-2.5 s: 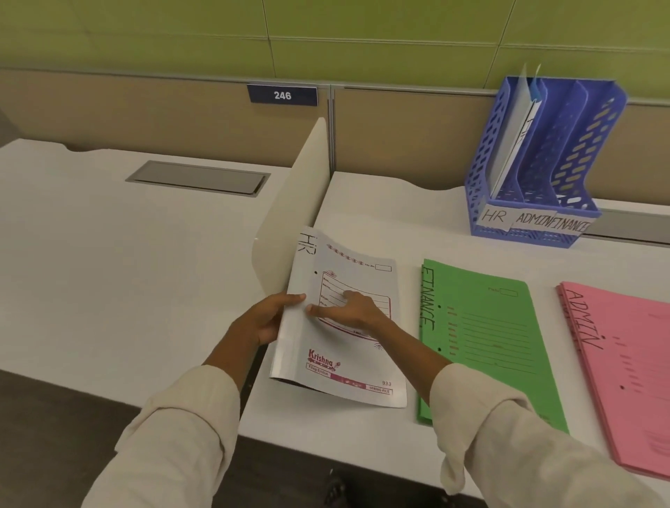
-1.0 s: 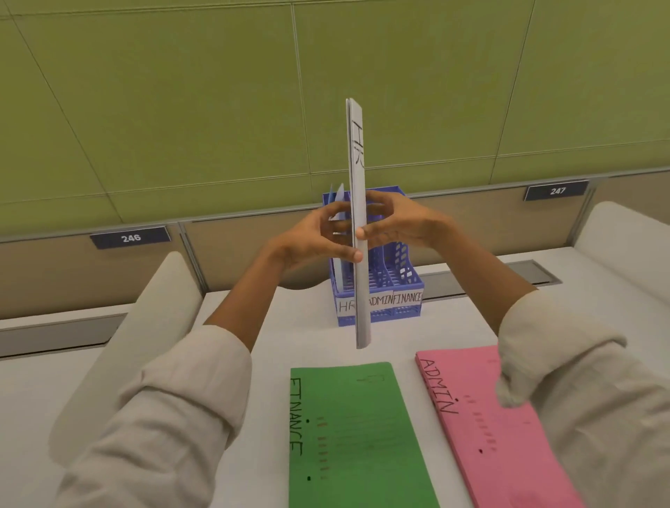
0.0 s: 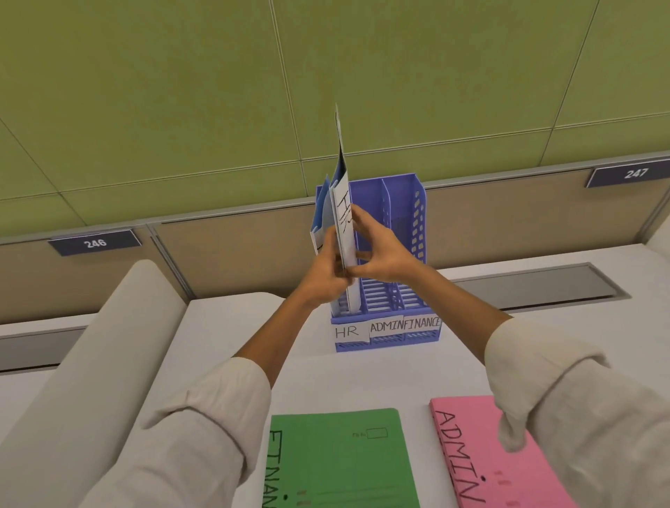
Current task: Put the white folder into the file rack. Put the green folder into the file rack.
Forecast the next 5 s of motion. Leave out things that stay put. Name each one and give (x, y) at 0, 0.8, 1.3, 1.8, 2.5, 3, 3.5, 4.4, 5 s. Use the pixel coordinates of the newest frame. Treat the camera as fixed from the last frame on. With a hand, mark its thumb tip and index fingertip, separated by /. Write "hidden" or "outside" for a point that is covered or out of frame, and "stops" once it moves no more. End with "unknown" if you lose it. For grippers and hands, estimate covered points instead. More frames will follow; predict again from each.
white HR folder: (344, 225) (343, 245) (338, 247) stops
green FINANCE folder: (340, 469) (340, 469) (340, 469) (340, 469) outside outside (410, 327) (416, 210) (415, 212)
left hand: (354, 279)/(348, 222) (351, 300)/(342, 266) (324, 391)/(308, 354) outside/(252, 500) outside outside/(333, 464) (406, 352)/(399, 289) (430, 238)/(416, 205) (421, 261)/(414, 230)
right hand: (345, 271)/(352, 207) (336, 293)/(351, 249) (335, 375)/(356, 323) outside/(335, 477) outside/(322, 496) outside/(353, 430) (403, 379)/(408, 269) (422, 256)/(417, 185) (409, 273)/(413, 209)

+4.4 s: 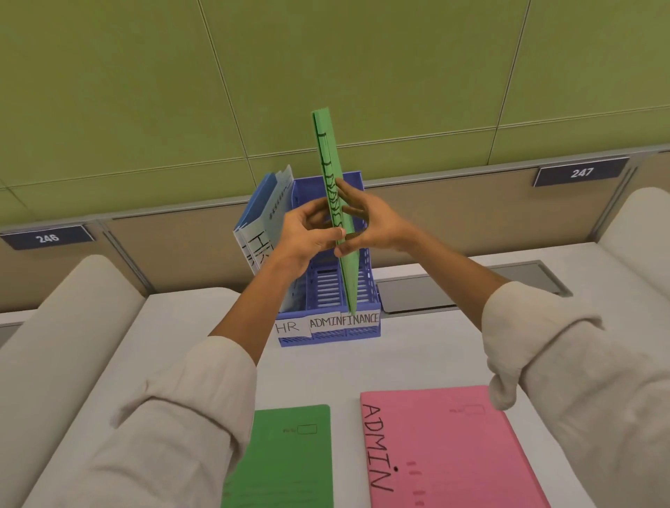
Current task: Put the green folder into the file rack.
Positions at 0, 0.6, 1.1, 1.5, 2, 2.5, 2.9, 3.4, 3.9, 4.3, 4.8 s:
green FINANCE folder: (337, 209) (345, 212) (341, 228) (332, 227) stops
green FINANCE folder: (285, 461) (285, 461) (285, 461) (285, 461) (285, 461) (285, 461) (302, 463) (327, 430) (342, 306) (352, 223) (344, 192)
left hand: (345, 238)/(336, 205) (349, 260)/(343, 229) (346, 275)/(338, 259) (332, 325)/(317, 314) (256, 473)/(244, 455) outside outside outside (318, 441)/(321, 350) (374, 312)/(367, 244) (366, 260)/(354, 207)
right hand: (337, 255)/(340, 185) (339, 271)/(345, 208) (335, 296)/(350, 241) (337, 332)/(355, 276) (321, 479)/(323, 452) outside outside outside/(270, 493) (307, 481)/(314, 340) (372, 338)/(362, 215) (367, 269)/(356, 181)

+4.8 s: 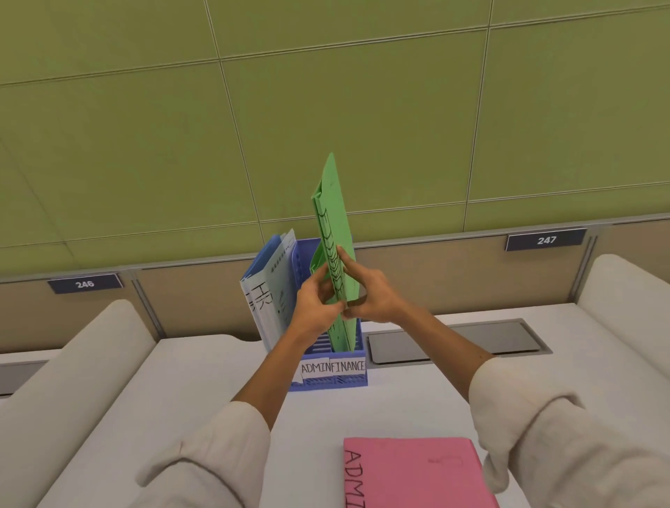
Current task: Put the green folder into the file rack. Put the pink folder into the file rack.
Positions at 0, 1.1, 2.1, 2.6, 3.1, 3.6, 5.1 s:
green FINANCE folder: (336, 251) (323, 234) (341, 267) (342, 275) (338, 284) stops
pink ADMIN folder: (416, 479) (416, 479) (416, 479) (416, 479) (416, 479) (416, 479) (214, 483)
left hand: (345, 306)/(337, 264) (322, 275)/(328, 250) (334, 304)/(332, 273) (340, 310)/(340, 297) (343, 315)/(337, 324) (342, 447)/(322, 443) (172, 481)/(205, 410)
right hand: (345, 314)/(336, 244) (318, 292)/(318, 227) (336, 310)/(341, 264) (340, 323)/(343, 279) (332, 350)/(347, 300) (370, 469)/(379, 422) (164, 502)/(229, 389)

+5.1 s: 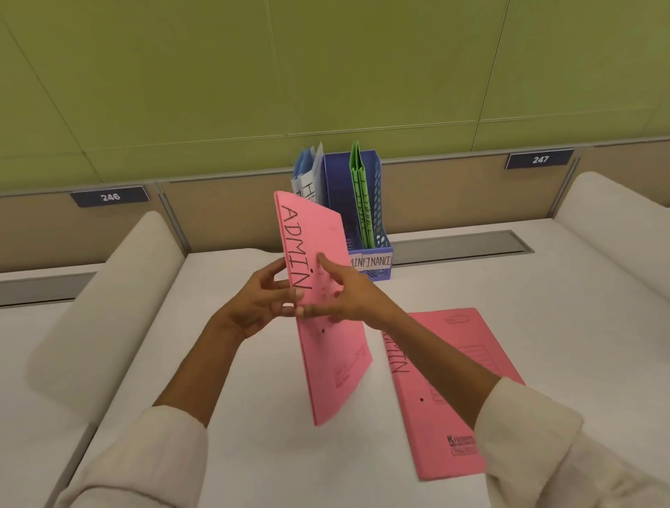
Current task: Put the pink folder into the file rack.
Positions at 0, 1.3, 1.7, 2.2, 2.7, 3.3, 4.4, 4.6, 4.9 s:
pink ADMIN folder: (325, 304) (323, 153) (326, 166) (335, 197) stops
pink ADMIN folder: (450, 393) (450, 393) (450, 393) (450, 393) (450, 393) (430, 385) (335, 173) (337, 167) (341, 162)
left hand: (306, 292)/(309, 257) (335, 199)/(332, 168) (337, 209)/(336, 195) (348, 269)/(334, 263) (392, 337)/(386, 358) (395, 317)/(411, 330) (342, 170)/(340, 128) (342, 170)/(340, 129) (335, 171)/(337, 136)
right hand: (298, 309)/(319, 248) (328, 186)/(326, 167) (323, 194)/(323, 199) (351, 286)/(360, 248) (407, 396)/(425, 360) (401, 388)/(406, 330) (338, 199)/(342, 120) (338, 192)/(341, 124) (327, 176)/(335, 134)

